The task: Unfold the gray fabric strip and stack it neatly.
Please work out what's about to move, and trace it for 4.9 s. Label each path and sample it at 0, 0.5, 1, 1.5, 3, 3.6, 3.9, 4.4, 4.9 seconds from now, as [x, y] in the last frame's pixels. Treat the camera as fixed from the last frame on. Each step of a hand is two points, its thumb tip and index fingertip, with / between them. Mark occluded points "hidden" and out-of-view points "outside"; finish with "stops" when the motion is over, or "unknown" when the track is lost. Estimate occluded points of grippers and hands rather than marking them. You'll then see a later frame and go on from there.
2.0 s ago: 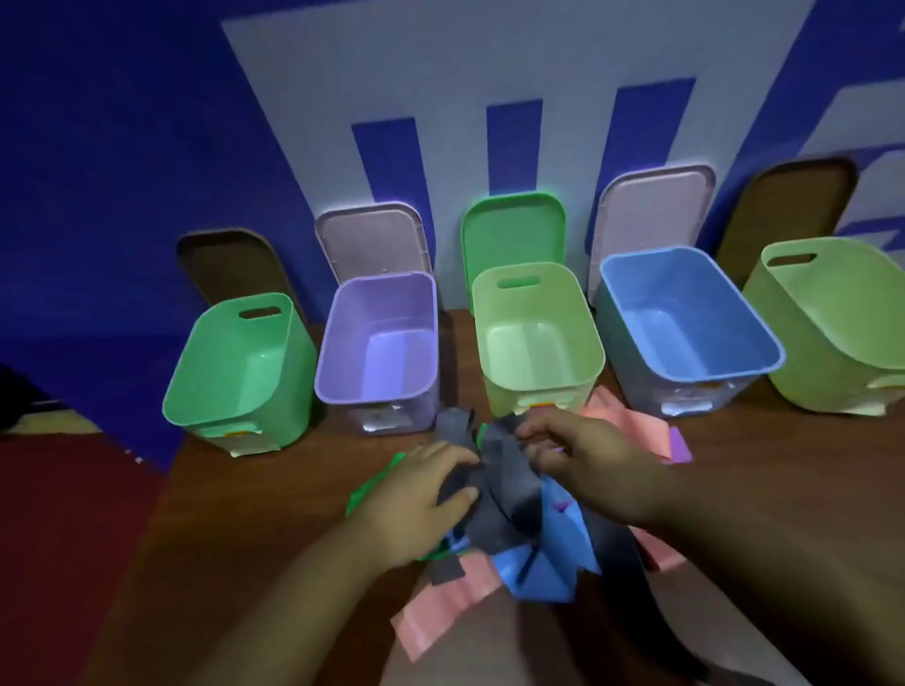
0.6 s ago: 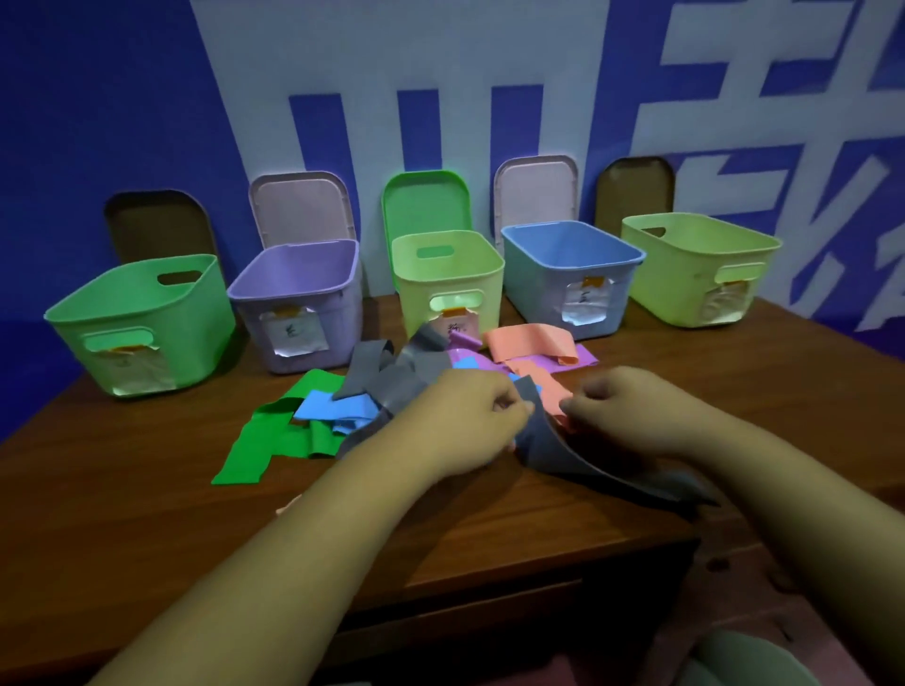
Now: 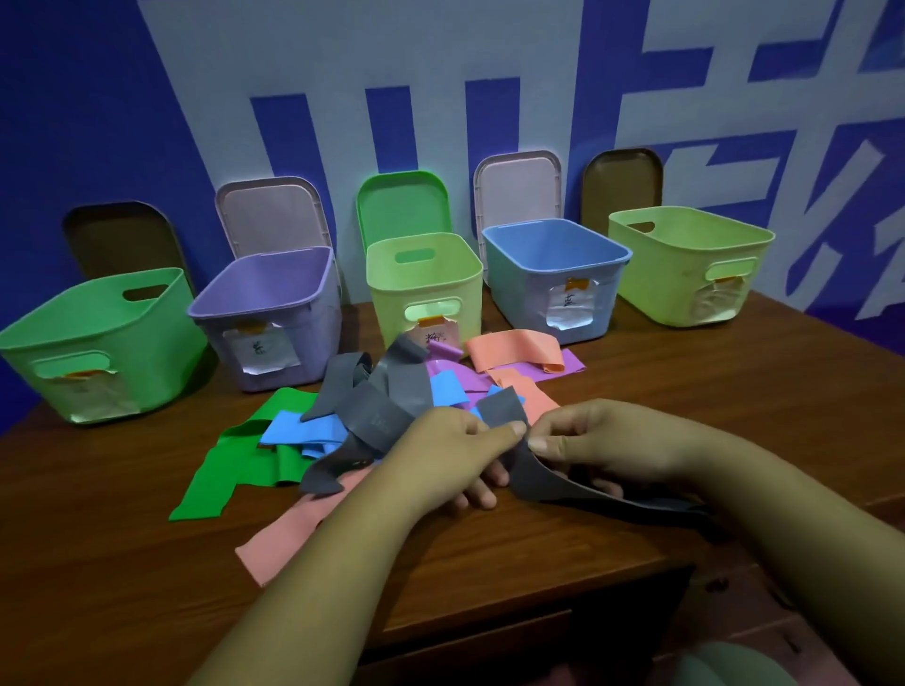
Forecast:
gray fabric strip: [566, 485] [525, 491] [501, 462] [496, 388] [577, 270] [746, 359] [781, 397] [791, 406] [813, 399]
left hand: [519, 420]/[504, 455] [487, 371]/[500, 395] [454, 371]/[473, 357] [388, 322]/[388, 306] [600, 102]/[613, 92] [700, 233]/[702, 233] [710, 319]/[728, 314] [726, 327]/[721, 317] [648, 315]/[650, 330]
right hand: [530, 440]/[538, 464] [491, 396]/[499, 413] [518, 393]/[520, 401] [588, 354]/[576, 351] [591, 316]/[555, 335] [809, 365]/[850, 403] [857, 397]/[904, 429] [870, 402]/outside [740, 367]/[754, 384]

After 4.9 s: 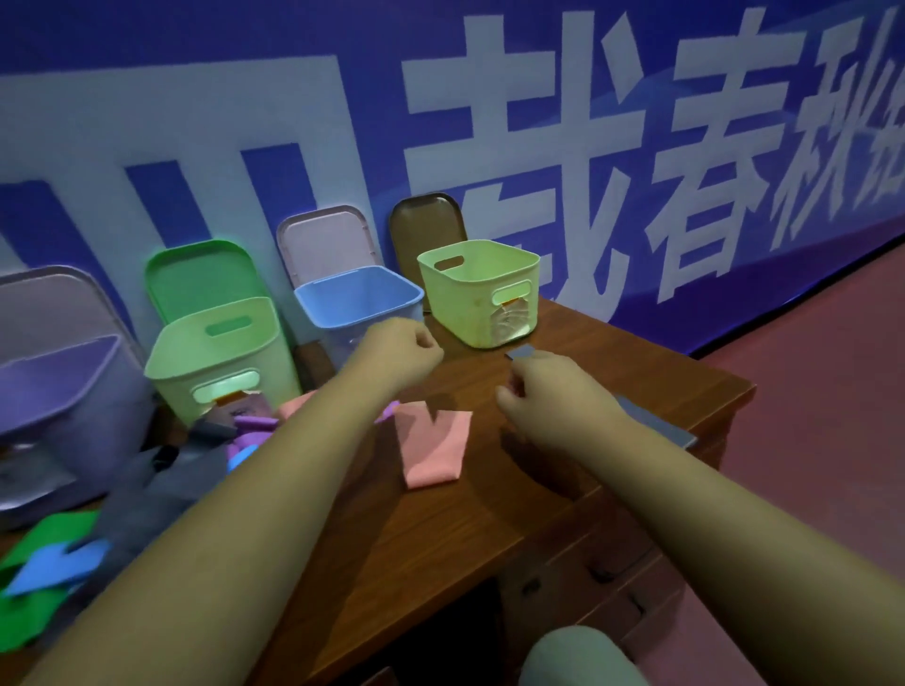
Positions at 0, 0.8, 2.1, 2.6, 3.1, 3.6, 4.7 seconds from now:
gray fabric strip: [163, 495] [180, 520] [288, 446] [292, 441] [231, 389] [326, 455] [295, 462]
left hand: [430, 352]/[435, 365] [219, 479]/[203, 466] [280, 445]/[303, 430] [281, 467]/[298, 426] [122, 371]/[133, 367] [234, 451]/[246, 445] [275, 385]/[277, 377]
right hand: [500, 386]/[516, 398] [259, 478]/[263, 490] [278, 466]/[293, 488] [286, 461]/[289, 481] [349, 419]/[349, 436] [377, 403]/[371, 410] [350, 405]/[347, 424]

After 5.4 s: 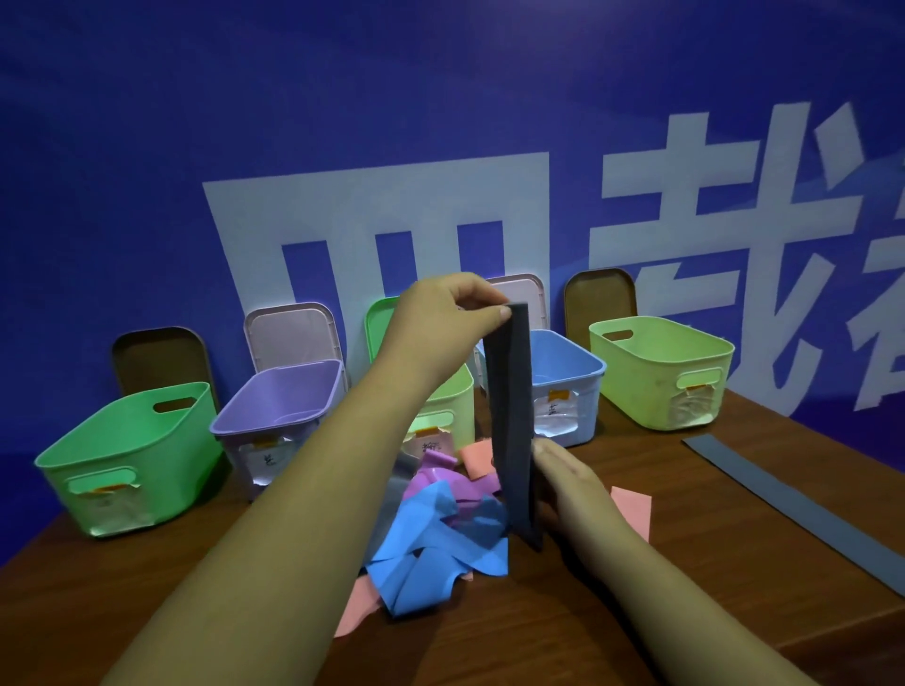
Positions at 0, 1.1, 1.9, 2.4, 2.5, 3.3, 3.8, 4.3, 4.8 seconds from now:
gray fabric strip: [512, 421] [707, 447] [787, 507] [788, 508] [786, 503] [754, 475] stops
gray fabric strip: hidden [362, 503] [362, 503] [362, 503] [362, 503] [361, 536] [376, 546] [385, 508] [426, 513]
left hand: [499, 308]/[503, 302] [622, 358]/[627, 351] [690, 424]/[702, 422] [692, 430]/[699, 423] [688, 426]/[692, 421] [395, 487]/[402, 468] [398, 501]/[380, 492] [378, 447]/[389, 459] [412, 492]/[434, 481]
right hand: [522, 448]/[508, 443] [768, 490]/[796, 511] [874, 542]/[899, 548] [864, 539]/[896, 546] [857, 536]/[901, 540] [462, 487]/[476, 510] [413, 516]/[423, 513] [414, 509]/[416, 529] [425, 492]/[424, 532]

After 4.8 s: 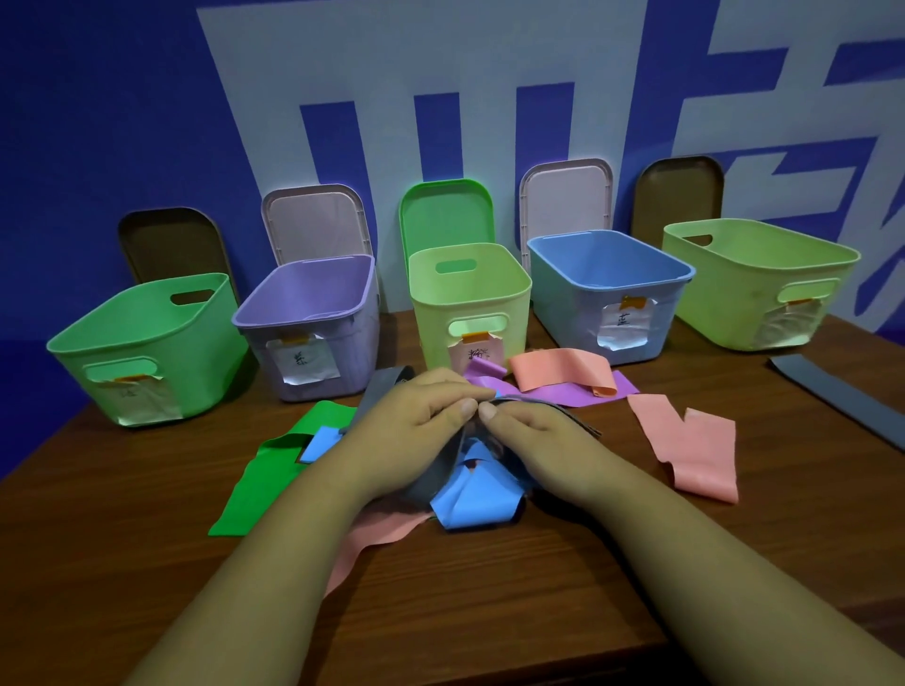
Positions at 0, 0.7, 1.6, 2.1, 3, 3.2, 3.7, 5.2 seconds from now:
gray fabric strip: [474, 424] [481, 414] [498, 383] [500, 381] [546, 251] [576, 244] [790, 358] outside
left hand: [467, 402]/[491, 391] [455, 388]/[467, 395] [455, 412]/[491, 392] [466, 394]/[480, 381] [541, 45]/[561, 47] [548, 45]/[563, 46] [685, 255]/[704, 235] [774, 356]/[783, 352]
right hand: [483, 402]/[480, 445] [485, 413]/[489, 456] [528, 389]/[504, 410] [539, 386]/[515, 402] [554, 357]/[544, 353] [575, 344]/[575, 382] [831, 400]/[880, 446] outside

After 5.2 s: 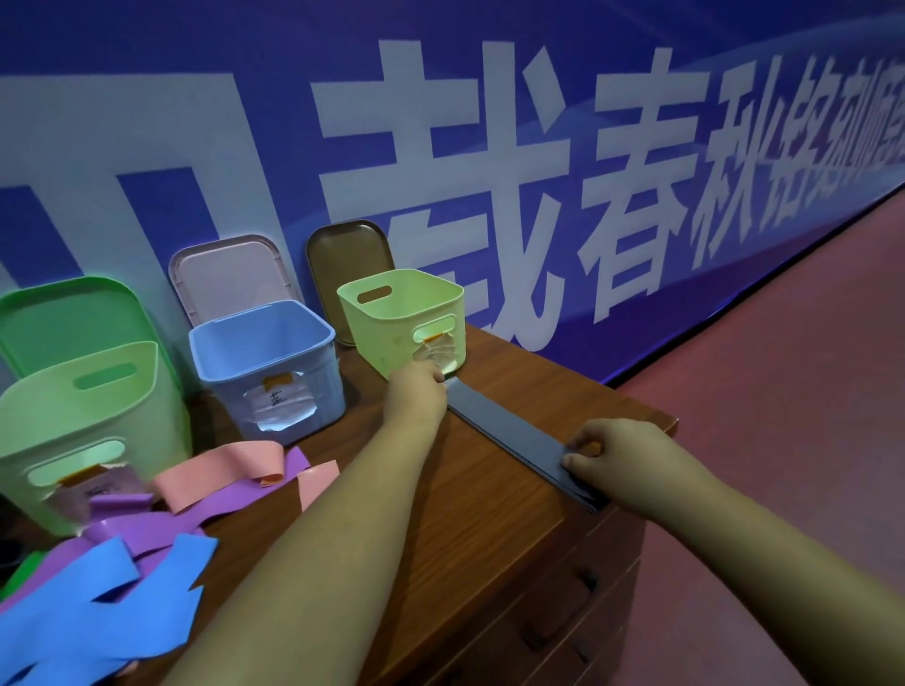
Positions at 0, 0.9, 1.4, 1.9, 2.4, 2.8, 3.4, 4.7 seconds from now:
gray fabric strip: [516, 436] [477, 395] stops
left hand: [434, 385]/[443, 379] [213, 436]/[226, 451] outside outside outside outside outside outside
right hand: [561, 452]/[568, 447] [376, 480]/[410, 482] [40, 585]/[80, 589] outside outside outside outside [67, 507]/[39, 509]

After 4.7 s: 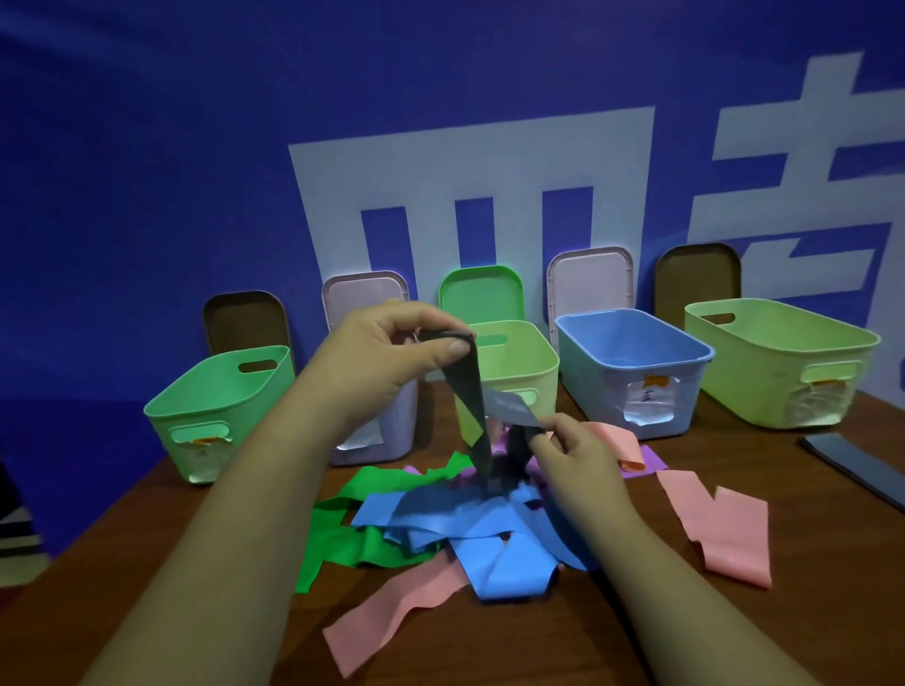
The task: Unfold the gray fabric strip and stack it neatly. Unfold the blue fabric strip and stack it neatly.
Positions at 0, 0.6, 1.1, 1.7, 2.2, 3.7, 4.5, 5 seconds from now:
gray fabric strip: [484, 403] [511, 365] [615, 374] [742, 418] outside outside [892, 528] [892, 528]
left hand: [456, 349]/[465, 332] [518, 195]/[525, 184] [578, 228]/[578, 225] [628, 308]/[638, 302] [758, 327]/[762, 325] [797, 431]/[781, 445] [420, 524]/[423, 500] [420, 515]/[423, 500]
right hand: [533, 430]/[521, 425] [529, 400]/[492, 423] [636, 428]/[615, 457] [767, 465]/[798, 501] outside outside [490, 500]/[496, 526] [452, 501]/[458, 505]

